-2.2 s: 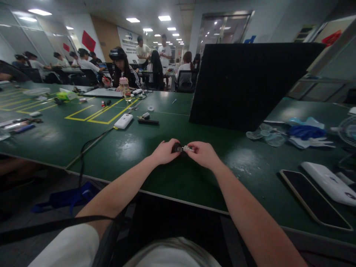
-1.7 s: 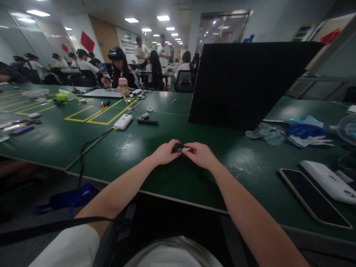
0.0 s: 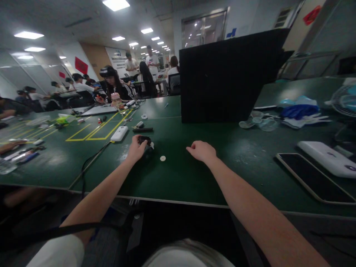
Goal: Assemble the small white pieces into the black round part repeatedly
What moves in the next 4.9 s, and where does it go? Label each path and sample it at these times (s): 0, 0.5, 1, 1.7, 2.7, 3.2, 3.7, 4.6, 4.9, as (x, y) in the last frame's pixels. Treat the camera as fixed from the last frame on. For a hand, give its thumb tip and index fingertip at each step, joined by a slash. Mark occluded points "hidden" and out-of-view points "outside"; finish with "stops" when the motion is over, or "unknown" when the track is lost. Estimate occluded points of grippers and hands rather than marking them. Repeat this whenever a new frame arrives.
black plastic housing: (145, 142) (199, 153) (158, 138) (170, 150) (173, 150) (173, 151) (171, 150) (173, 152) (159, 150)
white gear with shaft: (152, 145) (167, 149) (187, 154) (187, 155) (187, 154) (180, 146) (180, 150) (182, 152) (165, 148)
flat white gear: (163, 158) (174, 161) (185, 165) (180, 150) (176, 149) (176, 152) (175, 151) (176, 153) hidden
left hand: (145, 140)/(141, 135) (203, 158)/(200, 148) (163, 139)/(160, 132) (174, 155)/(174, 145) (173, 152)/(171, 146) (173, 156)/(173, 146) (174, 156)/(172, 147) (176, 158)/(174, 148) (162, 154)/(160, 148)
right hand: (186, 148)/(192, 150) (204, 128)/(202, 142) (182, 160)/(183, 154) (181, 152)/(181, 153) (187, 156)/(185, 153) (181, 144)/(181, 145) (180, 148)/(182, 151) (185, 137)/(192, 153) (185, 139)/(192, 153)

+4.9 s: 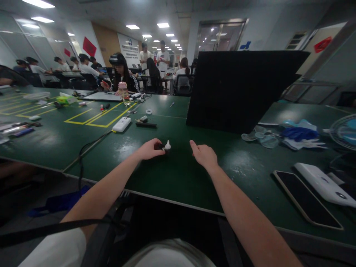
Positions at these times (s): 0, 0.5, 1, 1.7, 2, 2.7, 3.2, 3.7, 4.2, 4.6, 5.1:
black plastic housing: (161, 148) (136, 142) (147, 137) (197, 149) (163, 138) (172, 151) stops
white gear with shaft: (167, 146) (142, 145) (149, 148) (176, 155) (188, 158) (191, 159) (193, 159) (181, 153) (181, 153) (180, 151) (180, 154)
flat white gear: hidden hidden hidden hidden (182, 158) (177, 152) (173, 150) (175, 153) stops
left hand: (164, 152)/(162, 145) (135, 147)/(141, 140) (149, 137)/(144, 133) (201, 153)/(197, 144) (165, 139)/(161, 133) (177, 158)/(177, 148) (173, 153)/(172, 144) (176, 157)/(175, 147) stops
right hand: (190, 141)/(194, 156) (192, 139)/(195, 154) (192, 139)/(195, 154) (213, 131)/(205, 144) (180, 159)/(182, 152) (178, 155)/(176, 155) (194, 163)/(189, 158) (181, 149)/(181, 149) (181, 151)/(180, 151) (180, 151)/(180, 150) (181, 153)/(182, 154)

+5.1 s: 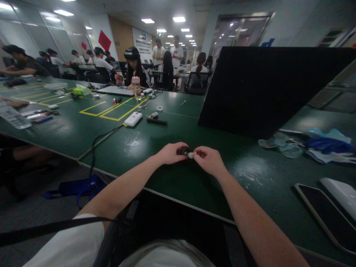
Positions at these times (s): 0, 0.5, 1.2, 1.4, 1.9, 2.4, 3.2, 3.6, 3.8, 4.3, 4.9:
black plastic housing: (183, 151) (183, 150) (148, 142) (136, 133) (160, 132) (219, 165) (186, 148) (185, 152) (188, 153) (187, 152) (185, 151)
white gear with shaft: (191, 155) (191, 155) (156, 145) (147, 142) (147, 142) (147, 142) (147, 142) (147, 142) (147, 142) (208, 158) (194, 152)
flat white gear: (186, 153) (186, 152) (151, 143) (142, 141) hidden hidden (197, 151) (192, 152) (189, 153) stops
left hand: (186, 158)/(188, 147) (186, 158)/(187, 148) (144, 146)/(152, 140) (136, 138)/(140, 129) (164, 133)/(160, 128) (227, 174)/(224, 162) (183, 152)/(185, 142) (188, 158)/(189, 148) stops
right hand: (194, 154)/(194, 155) (192, 151)/(198, 160) (201, 146)/(204, 159) (200, 146)/(204, 159) (206, 142)/(207, 156) (239, 134)/(224, 146) (196, 153)/(195, 151) (192, 151)/(189, 151) (200, 146)/(200, 147) (206, 162)/(205, 155) (194, 155)/(195, 149)

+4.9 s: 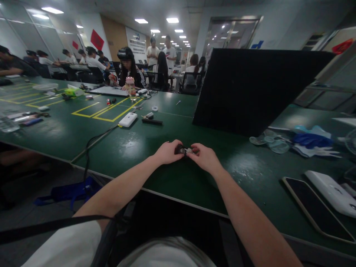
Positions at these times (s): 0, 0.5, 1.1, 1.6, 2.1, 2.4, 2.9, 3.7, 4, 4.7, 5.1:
black plastic housing: (180, 150) (180, 150) (180, 150) (179, 148) (157, 140) (149, 131) (169, 136) (198, 153) (164, 131) (178, 147) (180, 151)
white gear with shaft: (189, 151) (187, 150) (188, 152) (186, 148) (160, 142) (160, 144) (160, 144) (160, 144) (160, 144) (160, 144) (179, 149)
flat white gear: (182, 151) (182, 150) (182, 151) (181, 148) (166, 144) (157, 141) (157, 141) hidden hidden (189, 147) (180, 152)
left hand: (183, 155)/(182, 146) (183, 155)/(182, 146) (183, 156)/(182, 146) (181, 153)/(180, 144) (156, 144)/(161, 137) (150, 136)/(150, 126) (172, 137)/(168, 131) (201, 154)/(200, 145) (167, 132)/(162, 126) (177, 151)/(177, 142) (181, 156)/(181, 147)
right hand: (189, 154)/(189, 148) (189, 152)/(188, 149) (190, 147)/(192, 150) (196, 147)/(199, 153) (195, 149)/(197, 154) (195, 149)/(197, 154) (194, 150)/(197, 154) (215, 134)/(211, 145) (178, 157)/(176, 151) (191, 147)/(188, 146) (189, 145)/(188, 142)

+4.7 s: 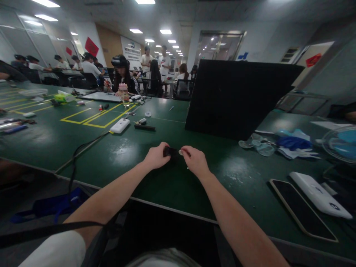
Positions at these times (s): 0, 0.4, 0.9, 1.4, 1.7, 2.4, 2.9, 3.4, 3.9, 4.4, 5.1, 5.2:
black plastic housing: (170, 152) (172, 156) (172, 155) (174, 156) (172, 156) (172, 155) (172, 155) (165, 150) (155, 136) (172, 137) (182, 147) (173, 140)
white gear with shaft: (188, 168) (191, 164) (194, 159) (190, 154) (180, 155) (179, 155) (179, 154) (172, 152) (177, 158) stops
flat white gear: (181, 152) (173, 157) (173, 155) (174, 156) (175, 157) (174, 156) (174, 156) (175, 160) (177, 164) stops
left hand: (169, 156)/(169, 147) (173, 161)/(173, 152) (173, 159)/(172, 151) (173, 161)/(173, 152) (176, 162)/(175, 154) (174, 161)/(173, 152) (174, 160)/(172, 151) (166, 155)/(169, 145) (155, 139)/(153, 130) (173, 137)/(170, 131) (184, 148)/(183, 141) (172, 142)/(170, 136)
right hand: (182, 152)/(180, 151) (180, 150)/(179, 147) (195, 163)/(192, 159) (187, 156)/(187, 154) (179, 156)/(178, 155) (187, 147)/(188, 156) (186, 158)/(188, 160) (185, 158)/(188, 160) (185, 158)/(188, 160) (188, 154)/(190, 159) (202, 142)/(200, 151) (190, 149)/(192, 152)

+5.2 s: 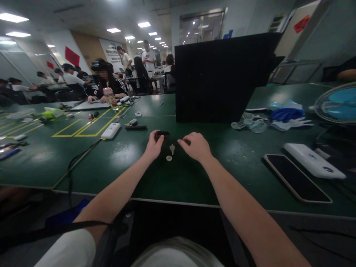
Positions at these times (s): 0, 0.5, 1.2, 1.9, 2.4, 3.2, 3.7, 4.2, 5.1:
black plastic housing: (162, 135) (159, 143) (162, 148) (161, 148) (161, 151) (163, 152) (162, 152) (163, 151) (146, 140)
white gear with shaft: (172, 148) (172, 148) (172, 148) (186, 160) (171, 148) (171, 150) (169, 152) (171, 149) (157, 144)
flat white gear: (169, 158) (167, 154) (163, 147) (160, 148) (164, 152) (166, 152) (165, 152) (165, 151) (152, 149)
left hand: (162, 137)/(159, 132) (157, 147)/(156, 136) (163, 153)/(164, 143) (160, 152)/(159, 142) (164, 157)/(163, 146) (165, 158)/(164, 149) (166, 157)/(164, 149) (166, 156)/(164, 148) (146, 145)/(150, 136)
right hand: (179, 141)/(182, 144) (167, 161)/(169, 161) (167, 148)/(165, 147) (174, 161)/(181, 159) (169, 146)/(170, 147) (169, 149)/(172, 150) (168, 149)/(173, 153) (182, 135)/(184, 149) (181, 139)/(184, 151)

